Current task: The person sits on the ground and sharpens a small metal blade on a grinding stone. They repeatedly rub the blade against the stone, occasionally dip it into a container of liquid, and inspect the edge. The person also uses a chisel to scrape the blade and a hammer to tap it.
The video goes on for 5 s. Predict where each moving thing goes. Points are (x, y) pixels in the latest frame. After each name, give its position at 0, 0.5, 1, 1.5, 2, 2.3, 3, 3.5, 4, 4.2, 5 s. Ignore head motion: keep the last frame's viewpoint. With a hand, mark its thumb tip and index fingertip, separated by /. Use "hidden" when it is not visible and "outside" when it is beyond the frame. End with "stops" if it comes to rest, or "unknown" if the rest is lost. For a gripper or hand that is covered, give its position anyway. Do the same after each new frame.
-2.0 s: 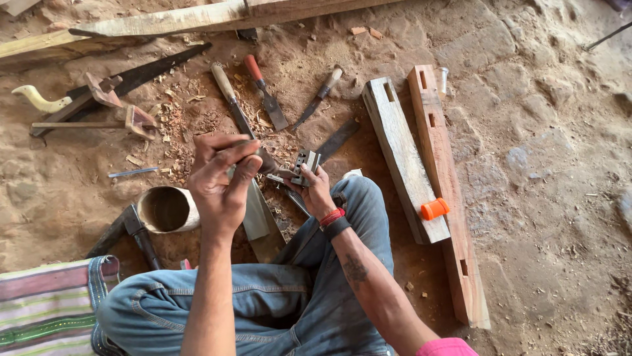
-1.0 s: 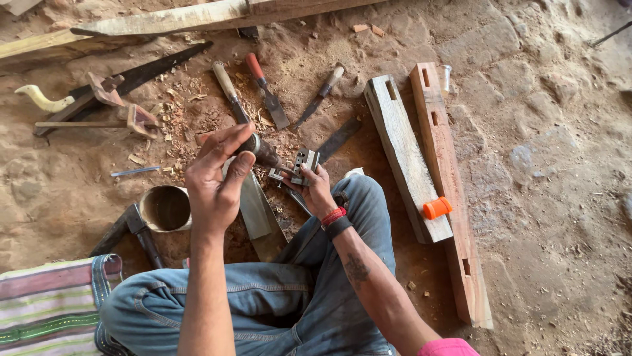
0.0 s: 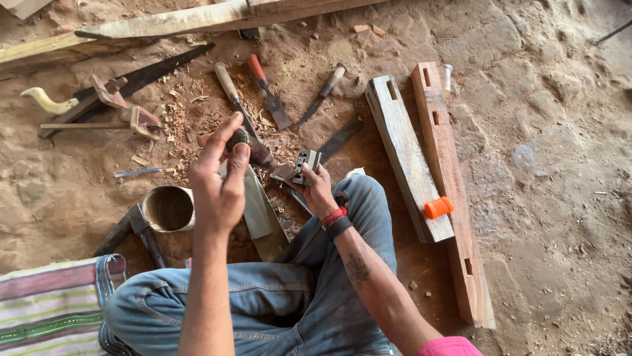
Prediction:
dark-handled wide chisel: (261, 156) (262, 157) (255, 166) (250, 189) (253, 189) (242, 194) (250, 191) (250, 188) (175, 214) (170, 218) (176, 219)
small blade in metal sharpening holder: (307, 165) (305, 166) (309, 164) (308, 161) (309, 163) (304, 160) (310, 163) (310, 161) (287, 169) (238, 150) (228, 156)
left hand: (249, 152)/(242, 127) (259, 151)/(245, 124) (245, 156)/(235, 145) (243, 206)/(244, 184) (233, 214)/(253, 186) (235, 214)/(241, 188) (234, 215)/(247, 188) (228, 211)/(241, 190) (175, 249)/(157, 226) (178, 258)/(161, 242) (185, 258)/(169, 242)
right hand: (306, 164)/(301, 160) (305, 165)/(300, 163) (307, 164)/(303, 160) (305, 164)/(301, 158) (305, 166)/(301, 158) (301, 167)/(298, 156) (307, 168)/(305, 161) (306, 166)/(303, 157) (284, 177)/(288, 154) (243, 166)/(241, 139) (624, 188)/outside

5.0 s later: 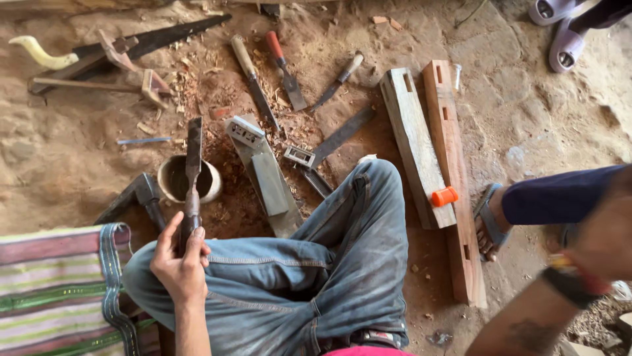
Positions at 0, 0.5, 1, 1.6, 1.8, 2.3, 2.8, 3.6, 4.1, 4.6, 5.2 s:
dark-handled wide chisel: (193, 190) (193, 192) (191, 194) (185, 193) (184, 193) (188, 194) (217, 203) (109, 253) (37, 221) (322, 162) (316, 177)
black smartphone: hidden hidden hidden (464, 227) (456, 224) (450, 219) (454, 224) stops
left hand: (201, 230)/(184, 213) (201, 231)/(185, 214) (199, 233)/(179, 216) (190, 235)/(170, 218) (190, 236)/(168, 218) (194, 235)/(172, 216) (197, 257)/(216, 227) (130, 253)/(114, 266) (96, 243)/(78, 244) (326, 203)/(311, 175) (246, 110)/(255, 103)

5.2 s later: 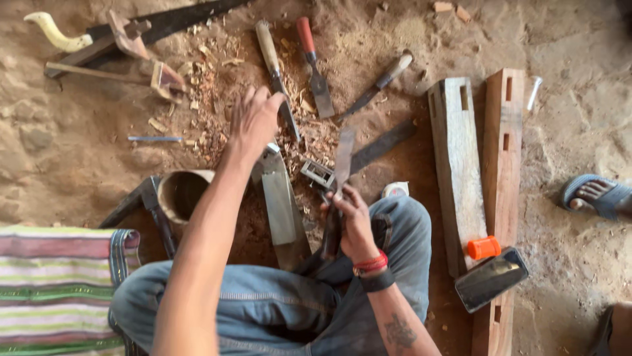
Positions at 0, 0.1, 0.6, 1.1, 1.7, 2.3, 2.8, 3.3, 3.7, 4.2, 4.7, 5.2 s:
dark-handled wide chisel: (338, 194) (332, 199) (326, 204) (320, 199) (312, 174) (314, 173) (312, 173) (314, 162) (314, 168) stops
pale-handled narrow chisel: (276, 79) (276, 79) (275, 90) (233, 80) (302, 196) (311, 191) (308, 191) (310, 180) (309, 189) stops
left hand: (269, 109)/(280, 102) (270, 98)/(276, 92) (278, 81)/(279, 76) (230, 95)/(225, 86) (306, 241)/(290, 204) (311, 215)/(302, 194) (308, 213)/(300, 194) (314, 202)/(305, 186) (311, 205)/(303, 185) stops
right hand: (337, 198)/(337, 185) (333, 201)/(333, 189) (328, 206)/(327, 193) (313, 209)/(315, 196) (308, 185)/(307, 178) (309, 185)/(314, 172) (306, 183)/(312, 170) (305, 186)/(312, 168) (308, 182)/(312, 168) stops

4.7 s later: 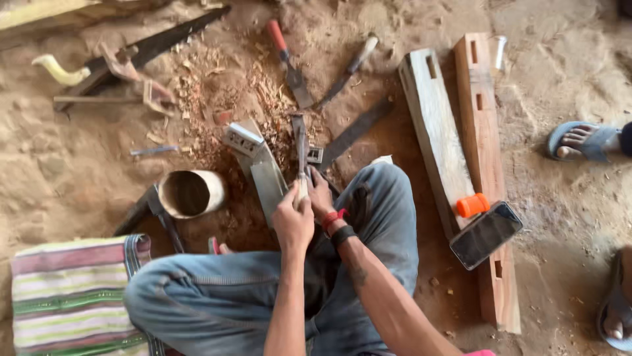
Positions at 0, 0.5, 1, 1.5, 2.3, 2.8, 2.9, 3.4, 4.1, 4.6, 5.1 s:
dark-handled wide chisel: (304, 161) (305, 160) (304, 159) (303, 157) (304, 154) (302, 157) (302, 158) (301, 139) (350, 90) (372, 94) (359, 101)
pale-handled narrow chisel: (301, 171) (299, 171) (296, 174) (293, 165) (299, 158) (292, 160) (291, 159) (292, 151) (338, 85) (382, 92) (379, 104)
left hand: (304, 188)/(296, 173) (302, 187)/(294, 172) (301, 190)/(291, 173) (297, 183)/(289, 169) (302, 185)/(292, 170) (298, 175)/(285, 162) (300, 172)/(284, 161) (308, 175)/(294, 157) (297, 217)/(283, 199) (275, 234)/(268, 220) (251, 150)/(256, 128)
right hand: (299, 170)/(305, 158) (299, 169)/(306, 158) (300, 170)/(304, 158) (299, 168)/(306, 157) (299, 171)/(304, 158) (301, 171)/(303, 160) (301, 170)/(301, 160) (307, 162)/(297, 160) (332, 132)/(344, 109) (377, 104)/(375, 108) (386, 167)/(390, 148)

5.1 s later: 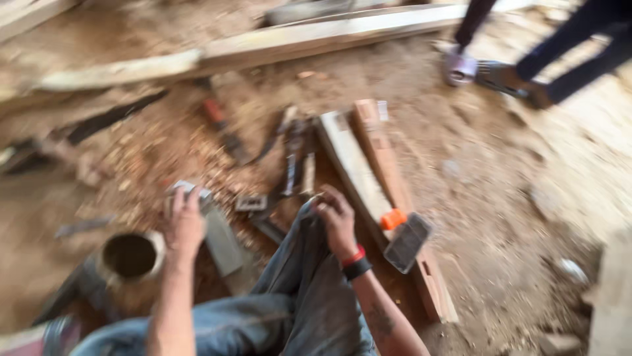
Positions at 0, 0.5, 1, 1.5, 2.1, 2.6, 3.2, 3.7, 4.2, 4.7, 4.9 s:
small blade in metal sharpening holder: (190, 193) (200, 202) (182, 206) (181, 246) (128, 248) (122, 247) (107, 259) (109, 257) (208, 252) (215, 256) (216, 255)
left hand: (199, 208)/(202, 188) (197, 190)/(203, 177) (178, 200)/(173, 181) (175, 239)/(155, 230) (128, 254)/(123, 250) (124, 253)/(111, 246) (117, 260)/(96, 257) (112, 259)/(93, 263) (204, 251)/(186, 246) (211, 257)/(194, 263) (218, 265)/(207, 252)
right hand: (321, 202)/(321, 188) (314, 211)/(313, 194) (293, 215)/(292, 202) (238, 239)/(237, 224) (254, 226)/(252, 219) (253, 228)/(251, 221) (252, 229)/(250, 221) (251, 231)/(249, 223) (250, 237)/(250, 225) (233, 264)/(230, 247) (233, 262)/(230, 248)

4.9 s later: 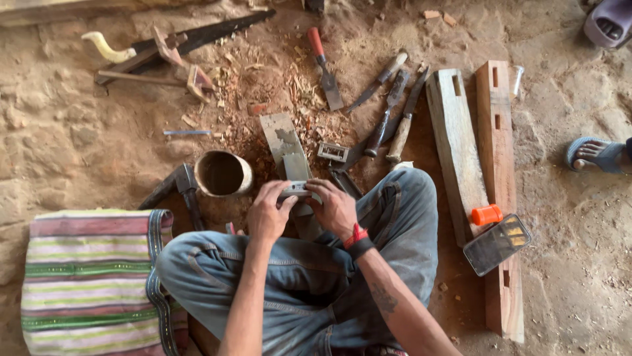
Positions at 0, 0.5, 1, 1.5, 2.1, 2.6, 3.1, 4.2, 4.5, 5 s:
small blade in metal sharpening holder: (295, 190) (298, 203) (295, 204) (298, 198) (295, 172) (290, 175) (294, 179) (303, 205) stops
left hand: (293, 198)/(286, 184) (296, 200)/(290, 191) (290, 195)/(284, 189) (297, 197)/(291, 190) (294, 184)/(289, 176) (293, 187)/(282, 165) (296, 187)/(289, 173) (299, 214)/(294, 205) (296, 210)/(290, 202) (296, 210)/(290, 201)
right hand: (308, 200)/(308, 186) (312, 209)/(304, 193) (311, 207)/(298, 187) (309, 201)/(304, 189) (310, 186)/(301, 177) (296, 217)/(314, 179) (298, 219)/(312, 182) (312, 214)/(307, 200) (307, 212)/(304, 198) (305, 210)/(303, 197)

